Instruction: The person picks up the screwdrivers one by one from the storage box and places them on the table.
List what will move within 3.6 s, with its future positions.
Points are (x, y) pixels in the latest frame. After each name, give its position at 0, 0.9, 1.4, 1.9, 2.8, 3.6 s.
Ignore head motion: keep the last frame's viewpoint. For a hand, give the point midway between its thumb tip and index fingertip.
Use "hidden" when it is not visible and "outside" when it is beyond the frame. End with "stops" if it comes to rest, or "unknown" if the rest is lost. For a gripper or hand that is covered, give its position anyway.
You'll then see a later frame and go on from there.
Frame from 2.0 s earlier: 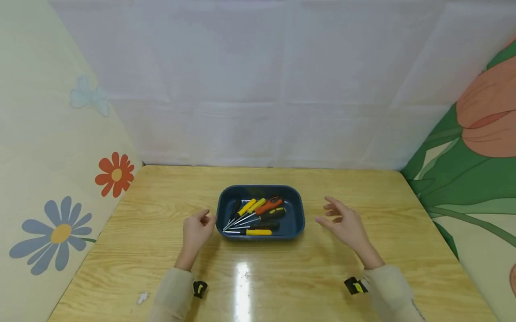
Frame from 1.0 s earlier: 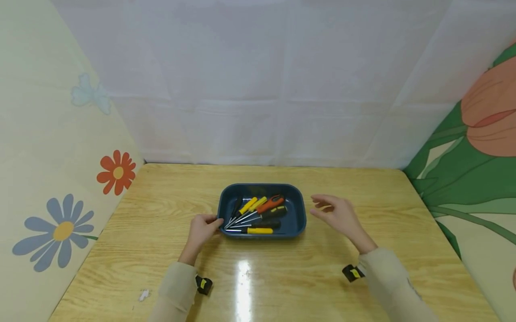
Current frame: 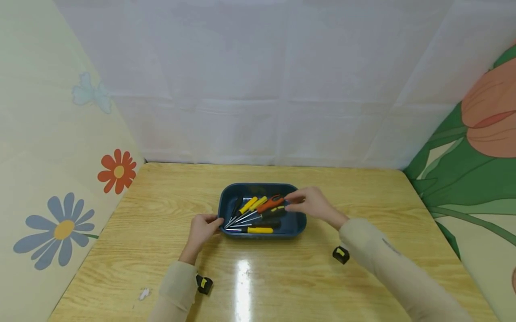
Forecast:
right hand: (287, 206) (273, 215) (273, 219) (274, 224) (276, 220) (276, 215)

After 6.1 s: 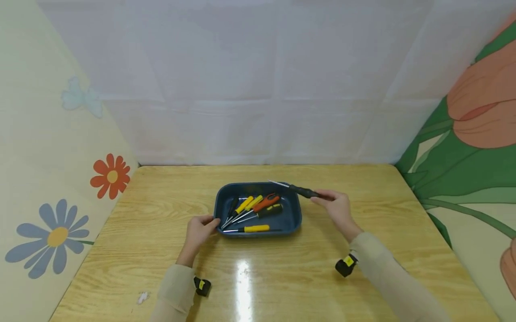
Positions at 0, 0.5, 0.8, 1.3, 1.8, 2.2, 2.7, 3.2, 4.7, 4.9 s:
black-handled screwdriver: (298, 190) (314, 185) (320, 184) (323, 185) (324, 187) (322, 188) stops
right hand: (316, 196) (330, 193) (334, 194) (334, 195) (334, 197) (331, 201) (326, 203) (325, 203) (313, 185) (307, 186)

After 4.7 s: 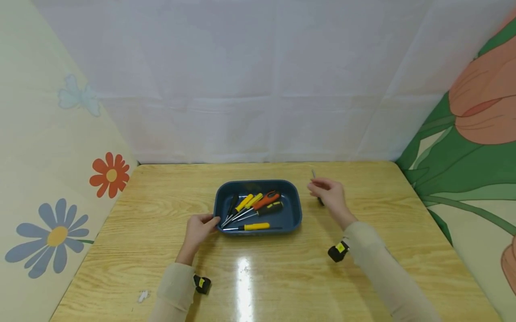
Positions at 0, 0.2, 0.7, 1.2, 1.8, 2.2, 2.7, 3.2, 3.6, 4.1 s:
right hand: (313, 183) (307, 184) (293, 186) (284, 188) (279, 194) (277, 199) (276, 204) stops

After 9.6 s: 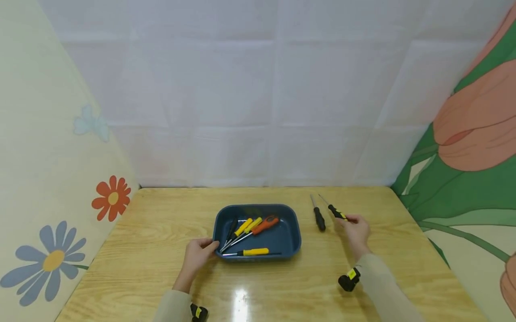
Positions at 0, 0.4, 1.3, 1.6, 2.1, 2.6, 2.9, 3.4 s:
right hand: (345, 219) (340, 225) (337, 225) (337, 224) (340, 217) (328, 208) (318, 205) (303, 203)

